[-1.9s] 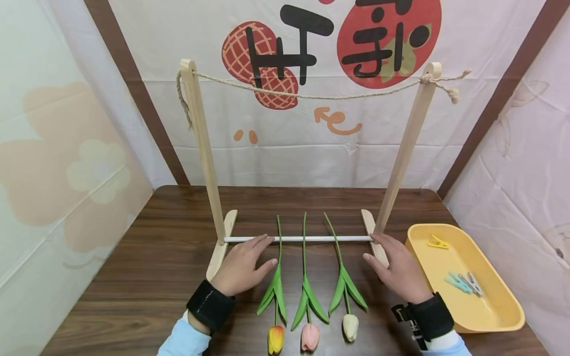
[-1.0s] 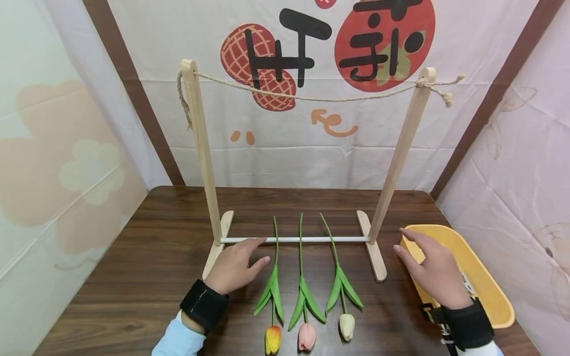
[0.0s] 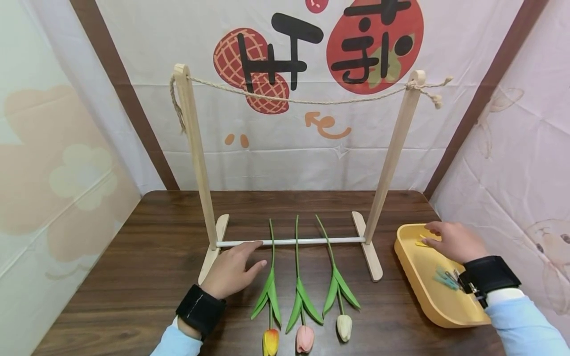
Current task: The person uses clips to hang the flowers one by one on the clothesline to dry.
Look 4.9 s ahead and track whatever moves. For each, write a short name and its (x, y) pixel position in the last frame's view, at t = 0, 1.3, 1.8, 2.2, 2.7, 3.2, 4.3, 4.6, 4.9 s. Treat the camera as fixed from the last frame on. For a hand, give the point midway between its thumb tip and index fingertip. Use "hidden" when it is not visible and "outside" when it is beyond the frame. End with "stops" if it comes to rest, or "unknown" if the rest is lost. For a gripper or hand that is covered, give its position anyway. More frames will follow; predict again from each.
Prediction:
yellow clothespin: (424, 241) hidden hidden hidden hidden hidden hidden (434, 225) (421, 218)
right hand: (412, 236) (410, 246) (411, 249) (411, 247) (394, 234) (408, 247) (419, 240) (416, 231) (405, 222)

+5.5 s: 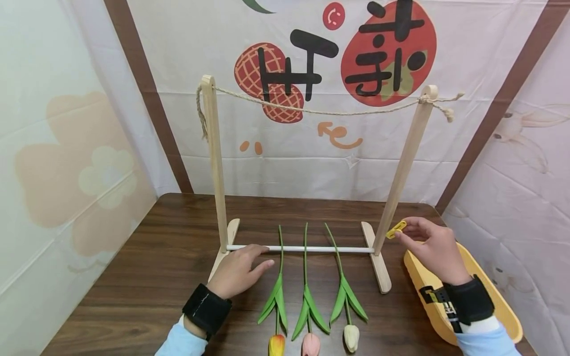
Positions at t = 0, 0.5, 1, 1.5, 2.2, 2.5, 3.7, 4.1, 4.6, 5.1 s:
yellow clothespin: (396, 229) (378, 237) (374, 246) (376, 244) stops
left hand: (260, 255) (261, 252) (261, 257) (265, 256) (281, 251) (308, 247) (332, 254) (332, 256) stops
right hand: (387, 230) (370, 240) (366, 248) stops

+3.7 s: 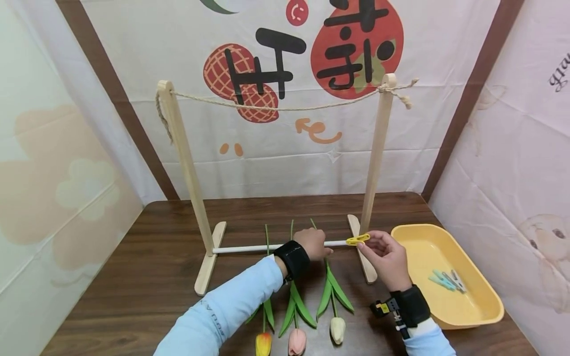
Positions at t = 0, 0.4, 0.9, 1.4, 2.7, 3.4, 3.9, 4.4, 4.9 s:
white tulip with green stem: (330, 277) (329, 277) (329, 276) (328, 275) (334, 256) (338, 227) (337, 204) (342, 187) (342, 176)
left hand: (314, 251) (314, 253) (313, 254) (312, 255) (325, 240) (327, 219) (328, 197) (333, 178) (334, 165)

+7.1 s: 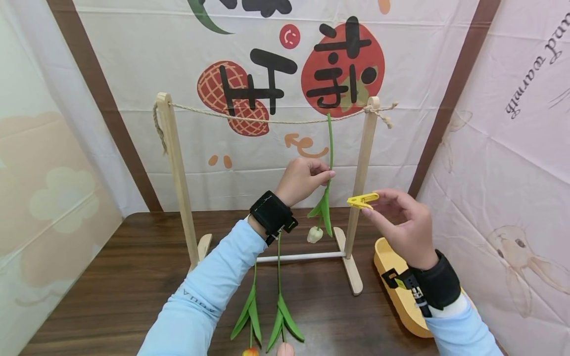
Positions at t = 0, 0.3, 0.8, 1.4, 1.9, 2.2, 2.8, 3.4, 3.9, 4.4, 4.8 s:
yellow clothespin: (362, 200) (364, 181) (360, 142) (349, 116) (347, 110) (342, 110) (337, 112) (337, 117) stops
right hand: (357, 204) (358, 185) (353, 144) (342, 114) (341, 102) (336, 101) (330, 103) (328, 108) (327, 109) (328, 108) (331, 107)

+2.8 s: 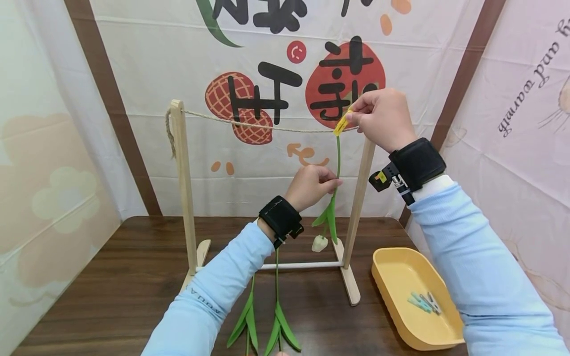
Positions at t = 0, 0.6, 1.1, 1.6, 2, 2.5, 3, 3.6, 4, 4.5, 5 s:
left hand: (328, 184) (329, 186) (329, 184) (328, 183) (326, 182) (321, 183) (314, 184) (294, 196) (285, 210) (276, 220) (267, 231)
right hand: (336, 114) (334, 119) (333, 120) (334, 119) (337, 118) (344, 119) (345, 135) (337, 164) (331, 186) (328, 199) (325, 210)

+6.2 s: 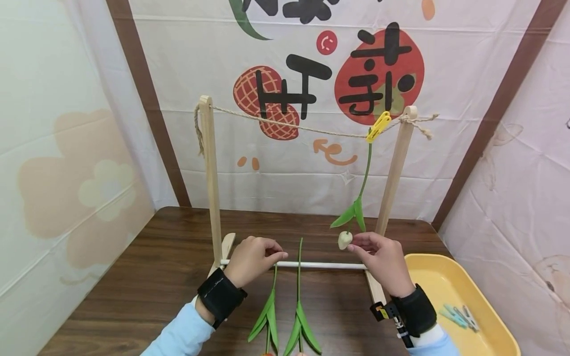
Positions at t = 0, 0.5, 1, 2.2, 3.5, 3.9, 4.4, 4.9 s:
left hand: (274, 256) (271, 264) (269, 270) (269, 274) (266, 272) stops
right hand: (339, 243) (335, 252) (331, 257) (328, 262) (372, 256) (399, 259) (426, 283) (431, 300)

